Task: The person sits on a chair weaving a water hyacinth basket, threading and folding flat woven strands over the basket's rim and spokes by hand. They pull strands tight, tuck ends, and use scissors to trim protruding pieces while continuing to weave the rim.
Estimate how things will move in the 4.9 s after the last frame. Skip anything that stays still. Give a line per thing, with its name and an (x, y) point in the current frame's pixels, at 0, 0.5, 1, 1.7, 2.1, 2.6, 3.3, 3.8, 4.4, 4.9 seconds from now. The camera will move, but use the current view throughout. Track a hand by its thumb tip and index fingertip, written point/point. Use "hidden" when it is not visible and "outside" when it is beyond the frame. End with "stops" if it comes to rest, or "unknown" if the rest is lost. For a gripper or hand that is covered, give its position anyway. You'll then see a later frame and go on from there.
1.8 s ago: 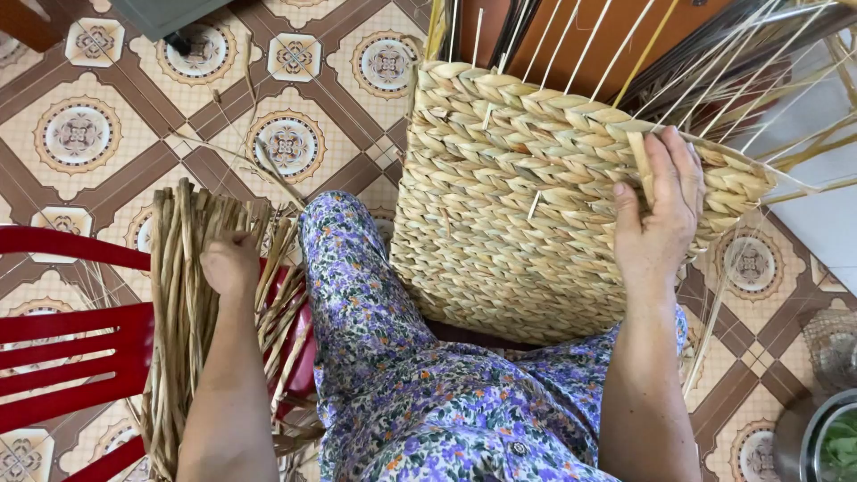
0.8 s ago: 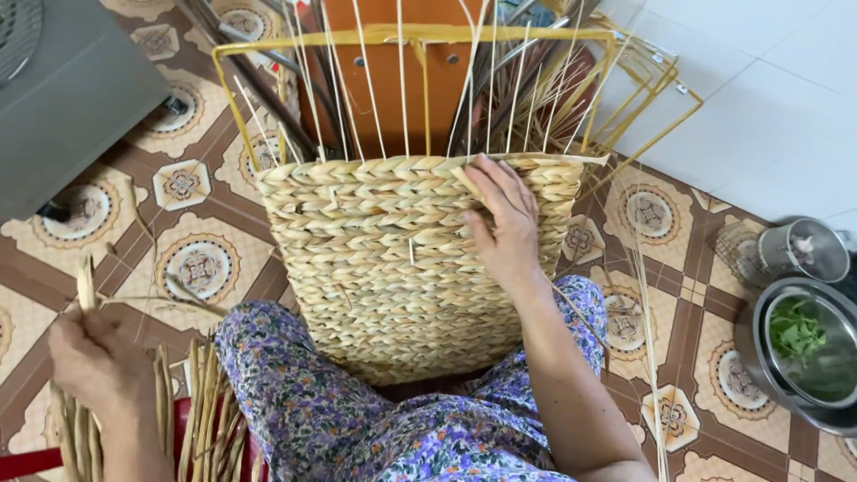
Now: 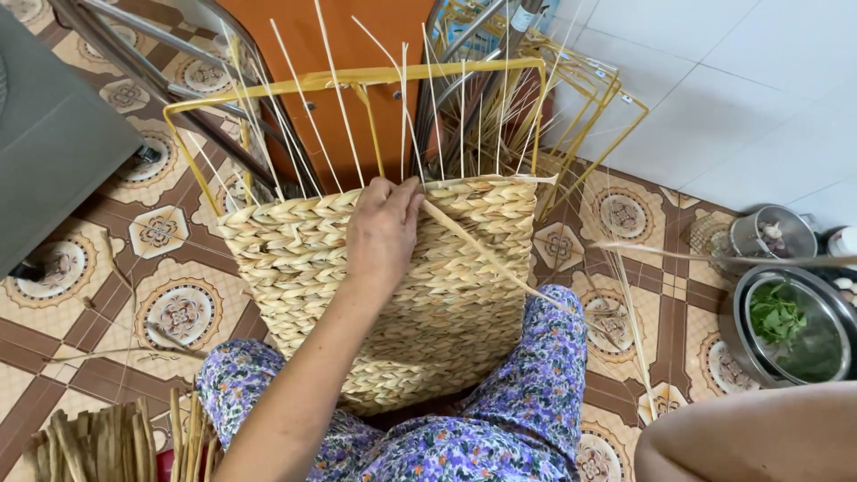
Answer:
dried water hyacinth strand: (696, 257) (584, 208) (584, 211) (587, 149) (558, 251) (642, 155) (605, 61) (639, 207) (577, 198) (590, 228)
dried water hyacinth strand with brown tip: (489, 254) (489, 260) (480, 256) (582, 245) (503, 249) (512, 283) (516, 288) (520, 286) (476, 207) (575, 100)
left hand: (423, 198)/(418, 187) (420, 195)/(415, 192) (427, 177)/(416, 173) (440, 183)/(428, 180) (442, 174)/(438, 179) (460, 176)/(466, 173) (444, 177)/(449, 183) (445, 173)/(456, 181) (443, 162)/(440, 161) (457, 181)/(441, 178)
right hand: outside/(828, 223) (453, 185)/(456, 179) (442, 184)/(451, 176) (484, 177)/(466, 160) (469, 187)/(456, 181) (514, 185)/(514, 153) (491, 136)/(498, 137) (544, 221)/(538, 222) (489, 224)/(482, 186) (488, 191)/(486, 176)

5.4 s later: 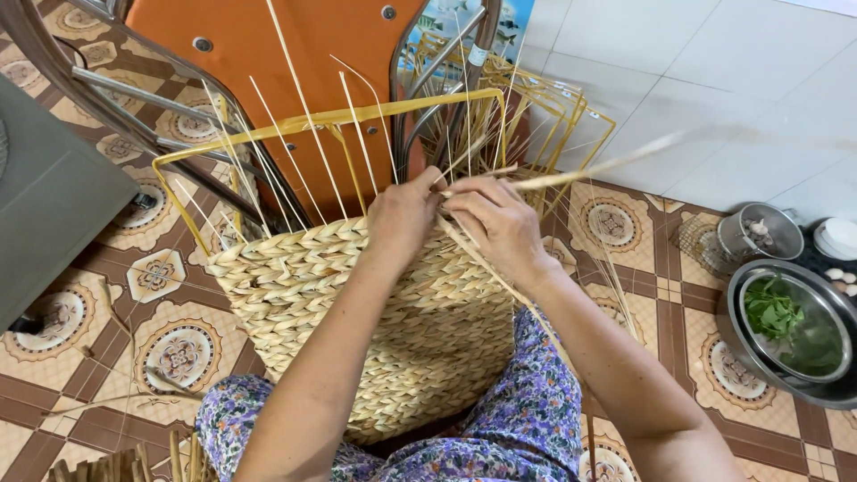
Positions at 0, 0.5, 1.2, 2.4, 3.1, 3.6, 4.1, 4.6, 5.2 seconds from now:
dried water hyacinth strand: (516, 295) (502, 272) (538, 95) (601, 177) (610, 257) (527, 276) (525, 274) (515, 264) (574, 116)
dried water hyacinth strand with brown tip: (603, 167) (588, 256) (584, 214) (507, 225) (558, 127) (629, 174) (631, 252) (604, 211) (613, 259)
left hand: (439, 196)/(437, 195) (433, 193)/(425, 183) (451, 194)/(443, 195) (460, 198)/(452, 184) (465, 194)/(458, 193) (470, 188)/(465, 185) (482, 195)/(481, 187) (484, 199)/(481, 189) (485, 194)/(475, 192)
right hand: (454, 211)/(454, 197) (474, 204)/(498, 197) (478, 191)/(472, 182) (507, 197)/(520, 192) (491, 193)/(487, 178) (489, 202)/(486, 189) (494, 204)/(506, 195) (491, 220)/(506, 208) (505, 189)/(504, 176)

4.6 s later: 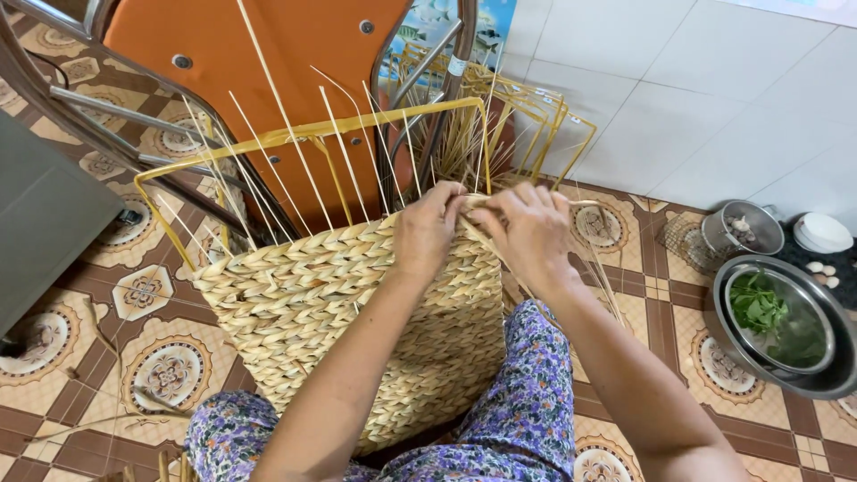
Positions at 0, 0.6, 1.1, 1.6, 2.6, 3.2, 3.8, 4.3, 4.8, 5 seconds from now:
woven water hyacinth basket panel on yellow frame: (359, 297) (360, 295) (360, 293) (360, 293) (402, 269) (405, 275) (364, 286) (364, 286) (360, 282) (360, 281)
dried water hyacinth strand: (503, 261) (554, 112) (627, 218) (596, 228) hidden (553, 152) (542, 171) (542, 171) (540, 177) (531, 180)
dried water hyacinth strand with brown tip: (587, 204) (598, 251) (528, 240) (515, 227) (500, 178) (499, 180) (486, 209) (539, 216) (538, 225) (539, 226)
long thick dried water hyacinth strand: hidden hidden hidden hidden hidden hidden (12, 377) (380, 315) (834, 254) (725, 257)
left hand: (469, 198)/(465, 188) (469, 192)/(460, 191) (476, 186)/(474, 186) (458, 189)/(468, 177) outside outside (23, 417)/(45, 402) (519, 284)/(524, 273) (480, 193)/(473, 181) (484, 188)/(479, 179)
right hand: (476, 218)/(491, 206) (488, 186)/(487, 173) (500, 182)/(503, 160) (506, 191)/(509, 185) (511, 188)/(498, 169) (512, 194)/(501, 171) (504, 215)/(497, 197) (575, 267)/(561, 253) (843, 193)/(826, 188) (607, 172)/(598, 169)

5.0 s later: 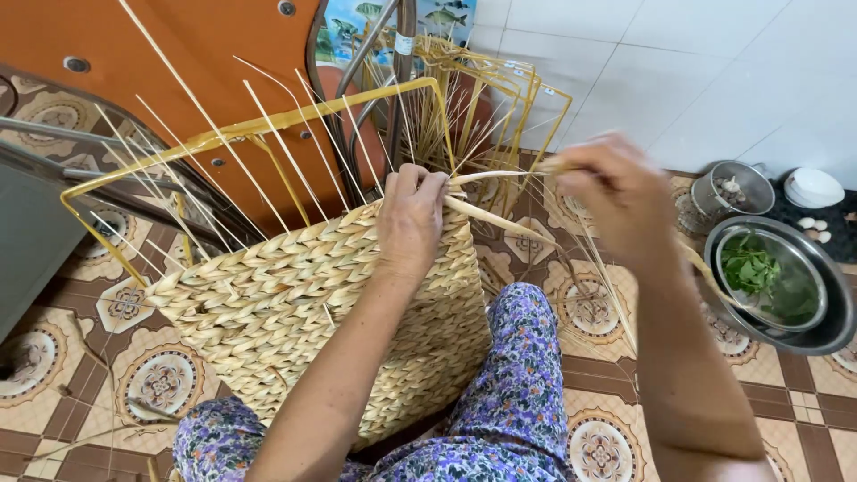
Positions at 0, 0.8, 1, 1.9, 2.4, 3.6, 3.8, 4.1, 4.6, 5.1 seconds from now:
dried water hyacinth strand with brown tip: (509, 225) (490, 230) (465, 206) (579, 176) hidden (534, 228) (536, 226) (610, 128) (497, 92) (551, 71)
long thick dried water hyacinth strand: (690, 254) (642, 166) (619, 187) (528, 39) (428, 61) (618, 38) (591, 6) (646, 86) (552, 33) (559, 192)
pale dried water hyacinth strand: hidden hidden hidden (600, 192) (613, 228) hidden hidden (631, 202) (614, 199) (519, 111)
left hand: (448, 191)/(443, 181) (441, 182)/(430, 183) (441, 175)/(432, 176) (464, 191)/(448, 195) (444, 175)/(444, 182) (468, 169)/(460, 171) (463, 171)/(459, 168) (484, 176)/(477, 171) (468, 169)/(465, 170) (445, 187)/(438, 163)
right hand: (565, 171)/(556, 168) (443, 186)/(453, 177) (457, 212)/(477, 195) (470, 154)/(467, 142) (451, 146)/(434, 122) (488, 188)/(483, 183) (493, 190)/(487, 186) (485, 162)/(488, 159) (484, 192)/(481, 181) (464, 179)/(469, 162)

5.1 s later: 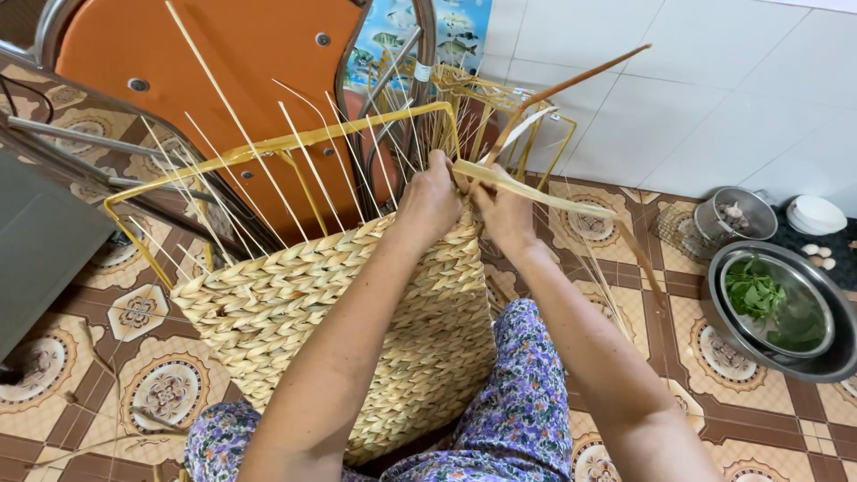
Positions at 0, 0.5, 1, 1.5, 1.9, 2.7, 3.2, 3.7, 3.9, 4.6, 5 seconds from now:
dried water hyacinth strand with brown tip: (556, 91) (575, 108) (585, 113) (585, 109) (583, 111) (384, 207) (403, 178) (354, 244) (330, 276) (332, 265) (349, 271)
long thick dried water hyacinth strand: (562, 204) (574, 220) (579, 216) (583, 213) (590, 209) (373, 232) (347, 232) (268, 285) (258, 290) (260, 285) (242, 296)
pale dried water hyacinth strand: (525, 127) (477, 128) (450, 118) (415, 151) (379, 336) (394, 347) (418, 344) (417, 347) (400, 348) (393, 348) (369, 351)
left hand: (454, 196)/(448, 173) (444, 164)/(444, 160) (462, 182)/(459, 174) (455, 242)/(456, 226) (379, 348)/(393, 366) (437, 208)/(447, 213) (440, 174)/(442, 188) (441, 195)/(431, 152) (415, 204)/(406, 199) (468, 224)/(430, 178) (436, 227)/(434, 200)
right hand: (472, 189)/(477, 174) (466, 203)/(453, 176) (470, 198)/(470, 180) (470, 198)/(467, 178) (478, 200)/(476, 174) (453, 192)/(455, 181) (454, 175)/(455, 171) (451, 185)/(443, 175) (447, 189)/(445, 179) (455, 179)/(451, 170) (455, 176)/(455, 173)

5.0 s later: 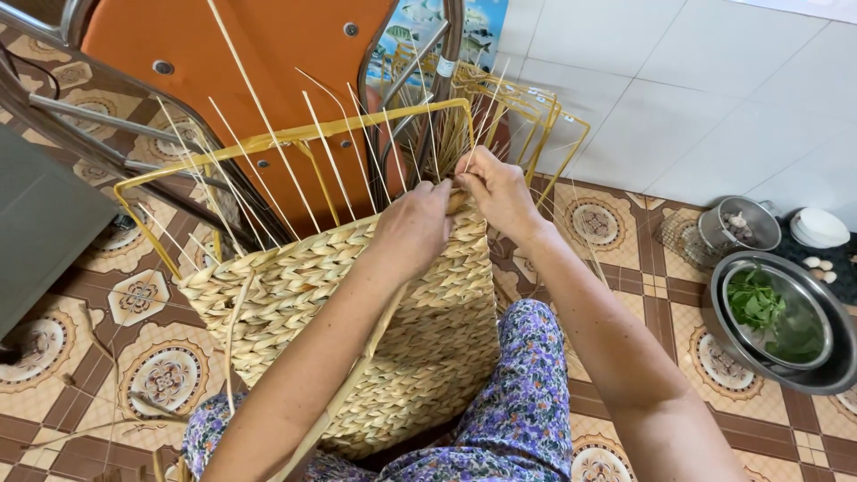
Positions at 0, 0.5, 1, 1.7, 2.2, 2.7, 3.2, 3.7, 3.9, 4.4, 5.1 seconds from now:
dried water hyacinth strand with brown tip: (354, 267) (376, 275) (409, 278) (418, 273) (416, 271) (417, 275) (256, 242) (402, 127) (360, 201) (353, 320) (346, 316)
long thick dried water hyacinth strand: (245, 288) (245, 293) (413, 75) (262, 314) (264, 305) (242, 287) (236, 296) (265, 321) (350, 124) (243, 231) (228, 300)
pale dried water hyacinth strand: (371, 348) (315, 306) hidden hidden hidden hidden hidden (441, 84) (429, 133) (402, 243) (216, 331)
left hand: (444, 226)/(443, 198) (408, 172)/(422, 190) (437, 169)/(448, 178) (407, 207)/(380, 214) (405, 203)/(383, 212) (428, 212)/(396, 210) (394, 210)/(405, 192) (425, 189)/(421, 190) (441, 208)/(435, 206) (386, 224)/(370, 230) (388, 229)/(388, 226)
right hand: (464, 175)/(464, 172) (447, 197)/(443, 180) (451, 178)/(447, 180) (445, 185)/(449, 180) (463, 199)/(457, 194) (468, 197)/(463, 190) (423, 211)/(419, 196) (444, 182)/(443, 184) (435, 183)/(424, 181) (424, 192)/(426, 188) (410, 216)/(401, 185)

